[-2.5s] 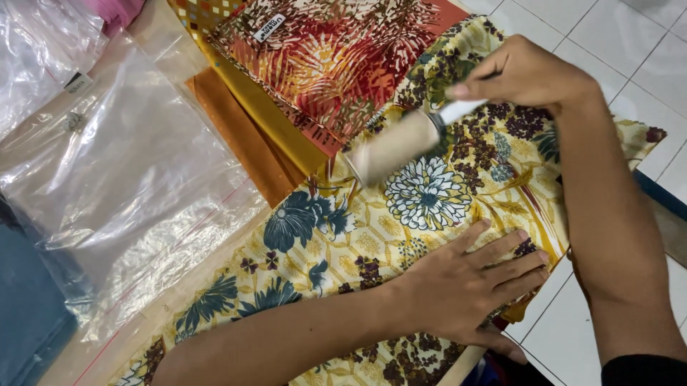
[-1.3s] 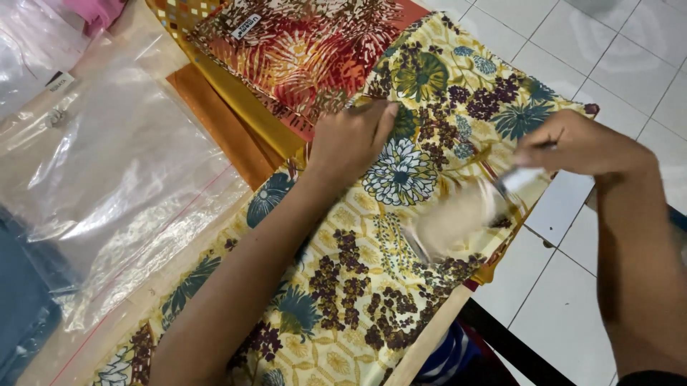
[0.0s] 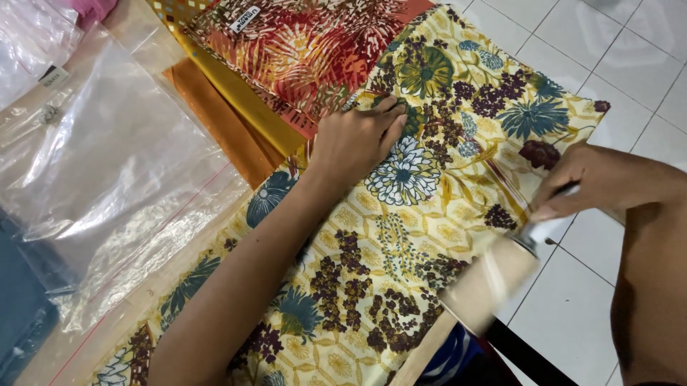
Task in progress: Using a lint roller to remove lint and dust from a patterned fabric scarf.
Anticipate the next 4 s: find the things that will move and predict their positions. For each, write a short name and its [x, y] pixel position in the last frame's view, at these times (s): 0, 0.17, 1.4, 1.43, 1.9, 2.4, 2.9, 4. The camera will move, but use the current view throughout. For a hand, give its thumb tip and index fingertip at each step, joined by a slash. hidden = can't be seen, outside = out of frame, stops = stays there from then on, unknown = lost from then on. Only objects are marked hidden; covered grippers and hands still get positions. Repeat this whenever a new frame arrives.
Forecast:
lint roller with white handle: [499, 272] [497, 249] [446, 196] [439, 178] [480, 248] [482, 249] [497, 255] [471, 288]
left hand: [402, 116]/[399, 110] [402, 117]/[400, 110] [397, 110]/[401, 99] [392, 105]/[397, 97] [368, 84]/[376, 81] [373, 106]/[380, 93] [369, 102]/[379, 100] [372, 100]/[383, 95]
right hand: [543, 218]/[530, 218] [548, 199]/[537, 199] [511, 159]/[502, 163] [506, 152]/[500, 158] [520, 190]/[513, 194] [518, 195]/[515, 197] [535, 203]/[536, 208] [505, 235]/[503, 232]

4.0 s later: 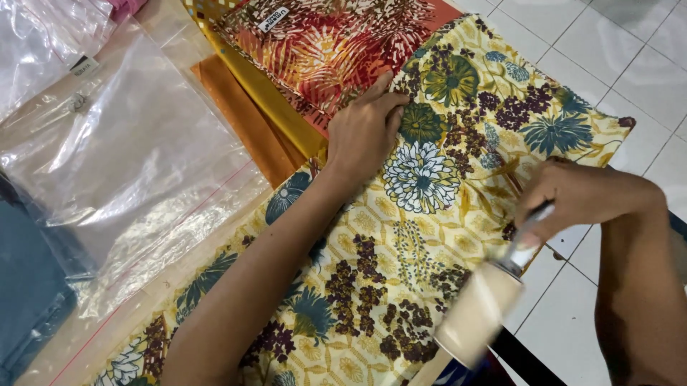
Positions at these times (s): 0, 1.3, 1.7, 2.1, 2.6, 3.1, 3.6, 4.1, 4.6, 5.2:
lint roller with white handle: [488, 299] [425, 225] [361, 137] [390, 175] [385, 186] [434, 164] [440, 143] [425, 126] [406, 105] [406, 148]
left hand: [398, 105]/[409, 101] [434, 368]/[461, 304] stops
right hand: [527, 248]/[524, 245] [440, 151]/[456, 165] [413, 85]/[420, 106] [424, 112]/[433, 127] [420, 117]/[425, 133] [463, 101]/[473, 114] [466, 89]/[473, 99] [464, 81]/[469, 89] [455, 68]/[460, 82] [444, 96]/[457, 113]

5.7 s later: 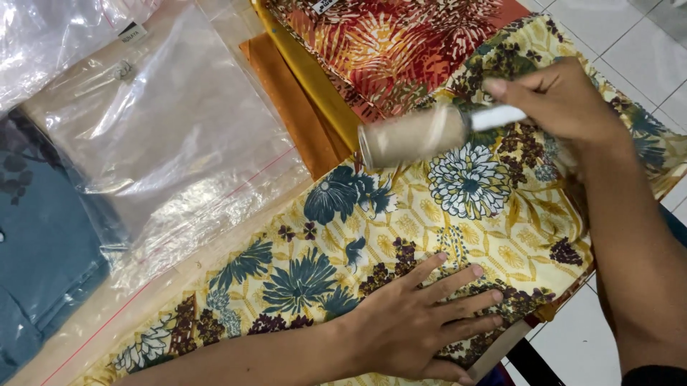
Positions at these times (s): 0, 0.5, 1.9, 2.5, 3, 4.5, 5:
lint roller with white handle: [428, 133] [427, 123] [393, 142] [390, 144] [392, 142] [396, 224] [397, 237]
right hand: [488, 89]/[491, 106] [495, 81]/[494, 96] [466, 93]/[468, 125] [465, 95]/[464, 122] [463, 95]/[464, 124] [462, 190]/[449, 185] [465, 193]/[450, 188]

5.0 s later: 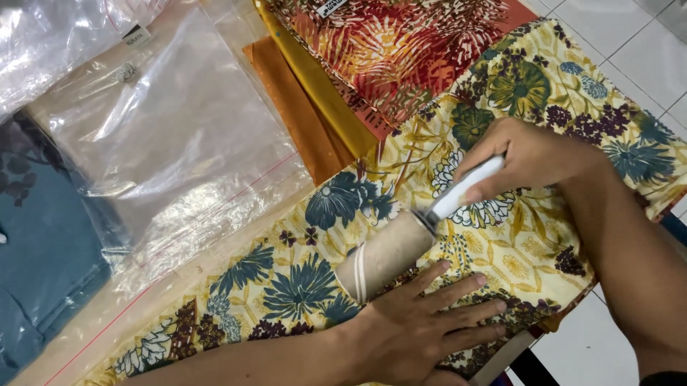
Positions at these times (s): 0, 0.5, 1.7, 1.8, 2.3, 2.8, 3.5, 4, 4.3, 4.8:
lint roller with white handle: [399, 244] [368, 210] [359, 239] [348, 216] [393, 202] [473, 312] [502, 323] [504, 302] [518, 232] [552, 292]
left hand: outside/[504, 330] outside/[502, 330] outside/[502, 330] outside/[503, 332] [384, 269]/[381, 285] [383, 186]/[376, 187] [385, 192]/[390, 177] stops
right hand: [469, 201]/[453, 196] [443, 180]/[431, 175] [426, 202]/[417, 198] [418, 185]/[413, 188] [472, 160]/[465, 167] [518, 244]/[538, 265] [553, 247]/[556, 263] [563, 242]/[562, 260] [595, 189]/[584, 212] [615, 222]/[608, 238]

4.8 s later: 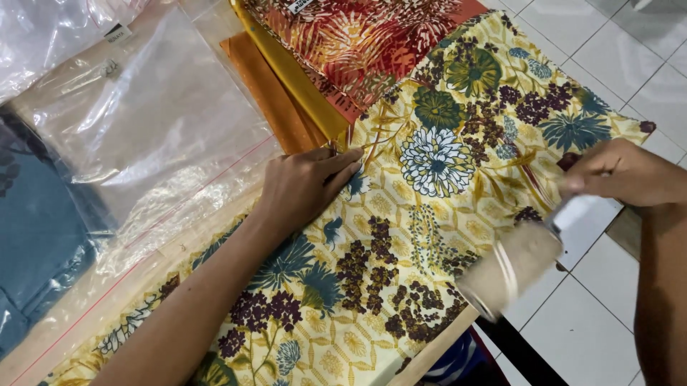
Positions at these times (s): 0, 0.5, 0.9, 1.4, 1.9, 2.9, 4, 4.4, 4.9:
lint roller with white handle: [520, 258] [503, 285] [422, 240] [420, 224] [444, 222] [425, 266] [437, 314] [399, 257] [429, 324]
right hand: [568, 188]/[564, 204] [533, 214]/[579, 222] [478, 192]/[482, 215] [479, 173]/[486, 198] [503, 167]/[501, 191] [479, 192]/[477, 206] [491, 267]/[474, 267] [472, 222]/[443, 206] [487, 274]/[460, 272]

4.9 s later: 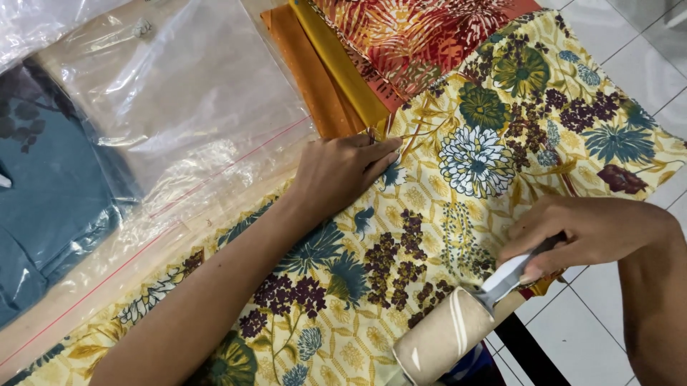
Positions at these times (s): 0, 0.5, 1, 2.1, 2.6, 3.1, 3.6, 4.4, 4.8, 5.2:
lint roller with white handle: [457, 324] [424, 254] [442, 236] [434, 234] [384, 199] [355, 216] [368, 224] [385, 235] [352, 194] [369, 225]
left hand: [395, 155]/[400, 143] [396, 156]/[400, 143] [395, 157]/[399, 143] [417, 364]/[458, 345] [418, 371]/[460, 338] [416, 362]/[458, 341] [415, 359]/[458, 338] [418, 361]/[458, 333] [411, 366]/[458, 336] [413, 373]/[458, 339]
right hand: [525, 279]/[493, 274] [497, 231]/[473, 224] [527, 205]/[498, 195] [491, 178]/[473, 170] [441, 156]/[427, 153] [400, 132]/[426, 160] [403, 148]/[419, 169] [436, 182]/[417, 181] [422, 169]/[409, 148] [436, 180]/[409, 167]

